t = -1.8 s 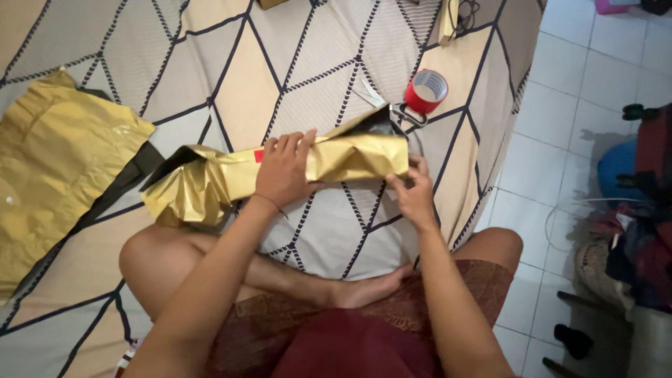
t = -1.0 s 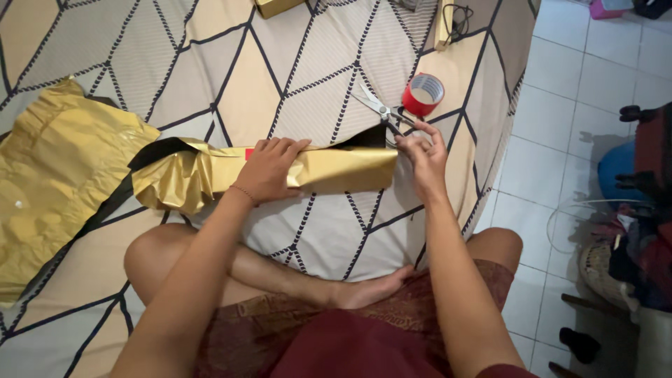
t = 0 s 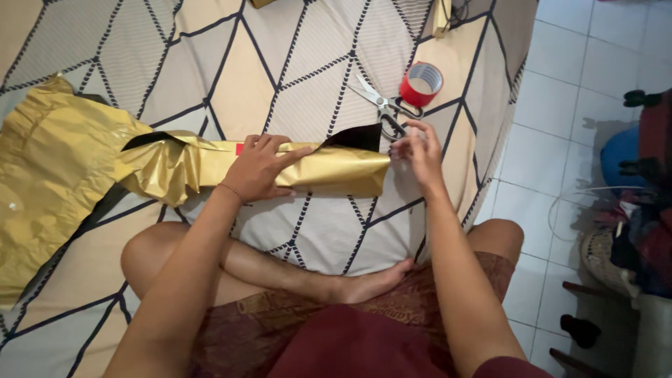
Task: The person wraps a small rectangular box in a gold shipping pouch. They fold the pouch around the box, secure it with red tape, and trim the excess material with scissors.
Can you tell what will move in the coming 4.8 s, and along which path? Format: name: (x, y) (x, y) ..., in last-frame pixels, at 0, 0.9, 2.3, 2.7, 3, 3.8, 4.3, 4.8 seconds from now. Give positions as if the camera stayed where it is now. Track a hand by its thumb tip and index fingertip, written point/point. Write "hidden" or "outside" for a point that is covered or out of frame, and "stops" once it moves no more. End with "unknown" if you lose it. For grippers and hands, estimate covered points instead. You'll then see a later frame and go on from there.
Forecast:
box wrapped in gold pouch: (254, 167) (254, 169) (247, 160) (243, 159) (239, 156) (251, 158) (260, 159) (259, 159)
scissors with black and gray handles: (383, 104) (383, 104) (379, 120) (406, 165) (401, 204) (368, 189) (389, 186) (388, 177)
left hand: (296, 197)/(313, 147) (296, 198)/(309, 146) (289, 188)/(299, 133) (313, 187)/(314, 135) (329, 150)/(319, 143) (324, 154)/(330, 141) (316, 143)/(319, 127) (316, 139)/(317, 124)
right hand: (413, 131)/(408, 122) (378, 124)/(368, 139) (390, 145)/(396, 103) (399, 184)/(417, 163) (386, 212)/(403, 208) (337, 181)/(362, 186) (363, 196)/(395, 185) (381, 190)/(395, 171)

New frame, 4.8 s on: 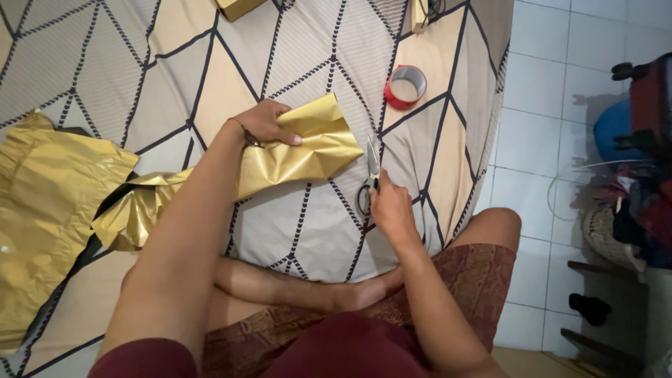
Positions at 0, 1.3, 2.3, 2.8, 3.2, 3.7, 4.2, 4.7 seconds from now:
box wrapped in gold pouch: (242, 171) (239, 171) (249, 170) (251, 174) (254, 175) (226, 177) (235, 175) (222, 176)
scissors with black and gray handles: (372, 181) (318, 198) (318, 198) (318, 198) (318, 198) (318, 198) (318, 198) (304, 216)
left hand: (297, 144)/(297, 128) (299, 147)/(302, 129) (302, 145)/(301, 128) (306, 153)/(310, 131) (323, 129)/(318, 128) (317, 138)/(314, 109) (311, 201)/(314, 211) (305, 186)/(305, 197)
right hand: (370, 188)/(382, 167) (313, 161)/(333, 156) (361, 168)/(377, 172) (314, 162)/(347, 168) (327, 176)/(332, 174) (327, 183)/(331, 179) (331, 184)/(336, 183) (307, 206)/(319, 189)

